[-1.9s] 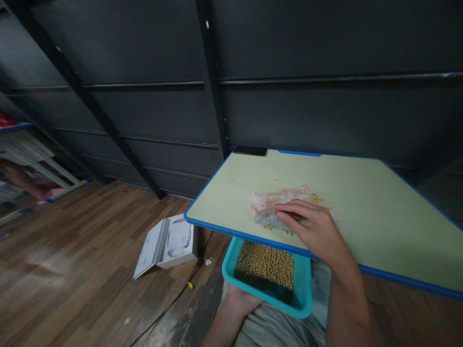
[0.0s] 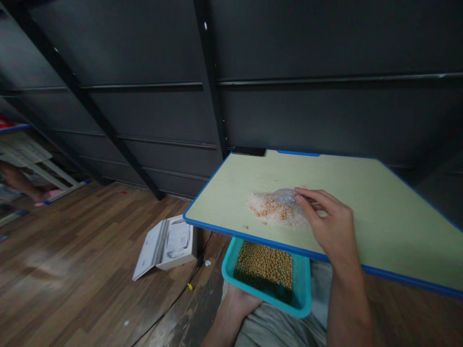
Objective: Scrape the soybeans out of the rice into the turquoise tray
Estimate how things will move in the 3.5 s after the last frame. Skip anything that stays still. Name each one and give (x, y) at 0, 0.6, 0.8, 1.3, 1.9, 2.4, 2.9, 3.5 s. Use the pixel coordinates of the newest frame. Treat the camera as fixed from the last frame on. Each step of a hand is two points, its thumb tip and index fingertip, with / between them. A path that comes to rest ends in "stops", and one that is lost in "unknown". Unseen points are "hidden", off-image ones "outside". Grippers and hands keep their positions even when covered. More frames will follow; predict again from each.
clear plastic protractor: (284, 197) (278, 206) (279, 204) (273, 210) (270, 212) (267, 215) (263, 220) (263, 221)
right hand: (300, 198)/(294, 193) (292, 206)/(285, 201) (293, 204)/(285, 199) (285, 210)/(278, 206) (280, 213)/(273, 209) (277, 215)/(269, 211) (275, 218)/(266, 213) (274, 219)/(265, 215)

